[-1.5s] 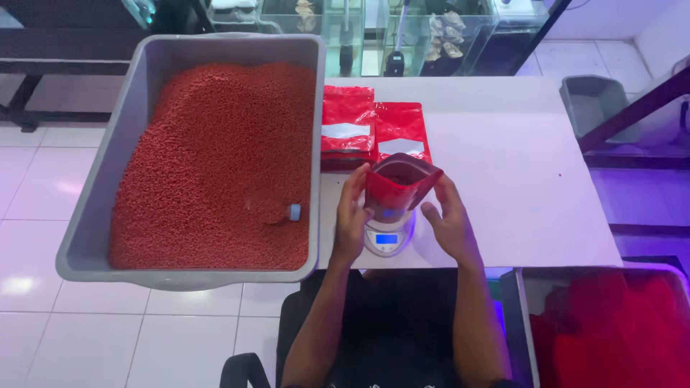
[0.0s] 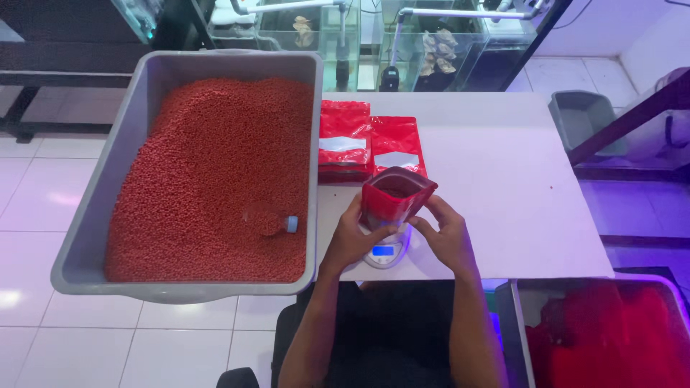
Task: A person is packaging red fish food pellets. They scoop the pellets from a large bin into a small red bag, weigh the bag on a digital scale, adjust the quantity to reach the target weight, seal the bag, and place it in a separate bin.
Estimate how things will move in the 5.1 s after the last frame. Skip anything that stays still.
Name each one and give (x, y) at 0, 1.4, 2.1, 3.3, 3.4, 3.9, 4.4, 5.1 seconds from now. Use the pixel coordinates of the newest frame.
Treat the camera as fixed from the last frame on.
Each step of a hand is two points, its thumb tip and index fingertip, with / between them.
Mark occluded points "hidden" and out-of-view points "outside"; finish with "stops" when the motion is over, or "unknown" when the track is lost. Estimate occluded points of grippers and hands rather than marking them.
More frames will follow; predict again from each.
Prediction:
filled red pouch: (392, 200) (392, 212) (392, 214) (395, 215) (394, 217) (395, 214) (473, 220) (619, 315)
left hand: (401, 234)/(382, 194) (396, 206)/(391, 201) (386, 205)/(380, 201) (392, 212)/(384, 189) (383, 208)/(378, 201) (399, 222)/(387, 189) (469, 225)/(470, 197) (612, 314)/(625, 287)
right hand: (405, 219)/(412, 195) (392, 207)/(398, 201) (410, 207)/(415, 203) (412, 205)/(416, 192) (424, 203)/(425, 198) (396, 228)/(402, 198) (479, 230)/(495, 202) (653, 324)/(659, 319)

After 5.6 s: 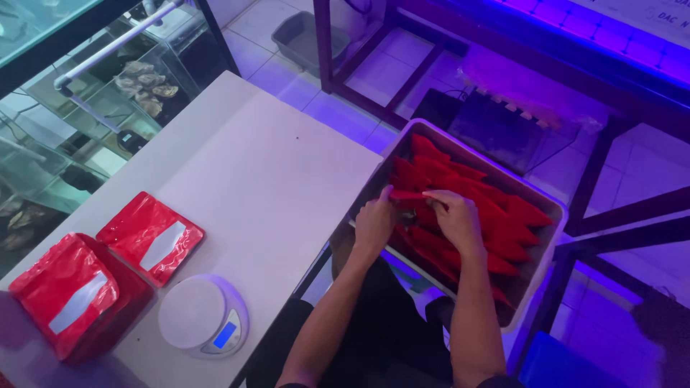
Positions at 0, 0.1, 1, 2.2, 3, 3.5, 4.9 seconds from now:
red pouch with clear window: (151, 238) (151, 238) (151, 238) (151, 238) (156, 265) (190, 247) (107, 357)
left hand: (390, 210)/(391, 187) (389, 213)/(392, 191) (397, 201)/(386, 198) (159, 320)/(136, 307) (129, 348)/(80, 346) (156, 325)/(152, 319) (169, 353)/(147, 367)
right hand: (432, 201)/(421, 195) (429, 202)/(420, 197) (400, 207)/(403, 188) (180, 271)/(159, 255) (158, 261)/(164, 263) (213, 198)/(196, 196) (168, 347)/(156, 361)

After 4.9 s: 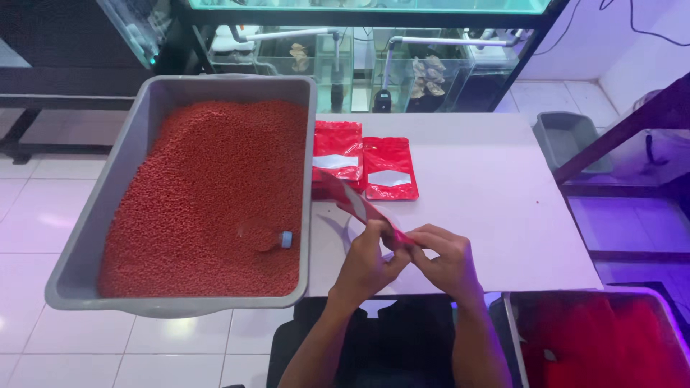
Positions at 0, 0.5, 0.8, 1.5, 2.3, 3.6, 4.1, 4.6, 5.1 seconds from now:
red pouch with clear window: (362, 209) (359, 233) (377, 205) (422, 197) (432, 227) (245, 204) (177, 200) (182, 207) (201, 209)
clear scoop with blue cap: (268, 238) (268, 238) (268, 238) (268, 238) (268, 238) hidden (265, 237) (236, 185) (186, 177)
left hand: (401, 244)/(392, 238) (409, 249)/(398, 229) (406, 239)/(395, 209) (430, 237)/(423, 210) (393, 203)/(390, 198) (261, 228)/(187, 197) (204, 221)/(123, 193) (200, 223)/(131, 196) (220, 230)/(157, 193)
right hand: (406, 240)/(399, 240) (418, 234)/(412, 243) (425, 227)/(421, 243) (450, 261)/(448, 216) (455, 272)/(445, 258) (299, 205)/(291, 191) (277, 252)/(282, 230) (265, 195)/(263, 188) (231, 176)/(183, 161)

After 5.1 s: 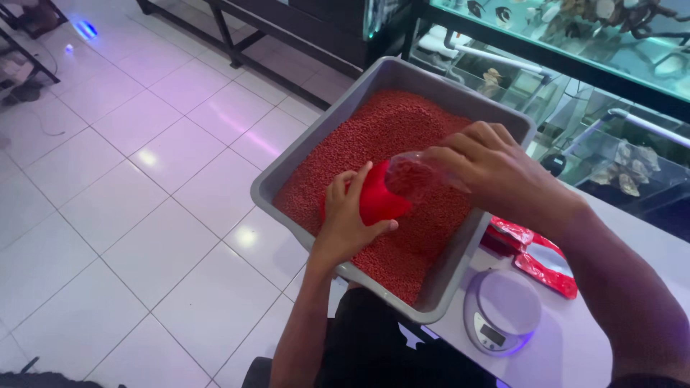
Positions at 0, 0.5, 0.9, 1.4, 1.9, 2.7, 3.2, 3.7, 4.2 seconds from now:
red pouch with clear window: (383, 193) (371, 184) (370, 185) (373, 184) (384, 191) (365, 181) (368, 182) (378, 192) (368, 183)
clear scoop with blue cap: (416, 172) (410, 142) (397, 244) (437, 183) (418, 157) (398, 213) (428, 172) (414, 160) (395, 211)
left hand: (400, 226)/(369, 165) (393, 215)/(353, 157) (394, 214)/(353, 157) (395, 211)/(356, 158) (400, 221)/(369, 164) (389, 207)/(346, 155) (390, 207)/(353, 158) (396, 218)/(365, 166) (392, 211)/(350, 158)
right hand: (447, 190)/(424, 158) (439, 150)/(422, 139) (403, 260)/(404, 242) (457, 193)/(443, 168) (451, 171)/(430, 149) (413, 217)/(404, 217) (453, 176)/(440, 157) (449, 173)/(431, 154) (418, 208)/(416, 215)

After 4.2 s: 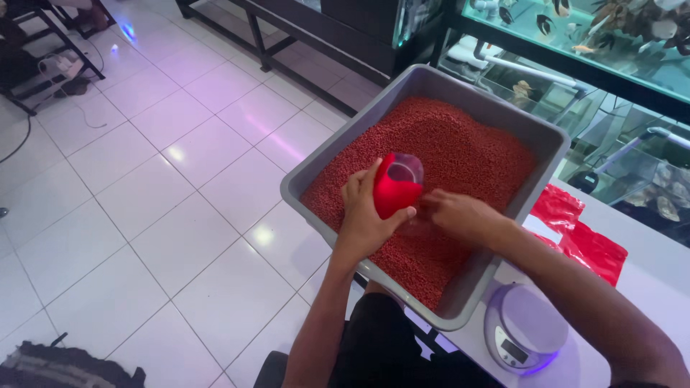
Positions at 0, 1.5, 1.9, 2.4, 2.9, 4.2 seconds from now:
red pouch with clear window: (397, 185) (408, 197) (404, 193) (403, 193) (406, 195) (395, 188)
clear scoop with blue cap: (420, 216) (454, 148) (434, 233) (448, 230) (479, 157) (426, 244)
left hand: (420, 214)/(381, 160) (424, 225)/(397, 172) (425, 223)/(393, 168) (424, 223)/(392, 167) (424, 221)/(396, 171) (417, 210)/(382, 163)
right hand: (444, 214)/(442, 221) (485, 168)/(476, 150) (455, 238)/(458, 234) (468, 234)/(464, 219) (508, 178)/(498, 142) (434, 255)/(445, 254)

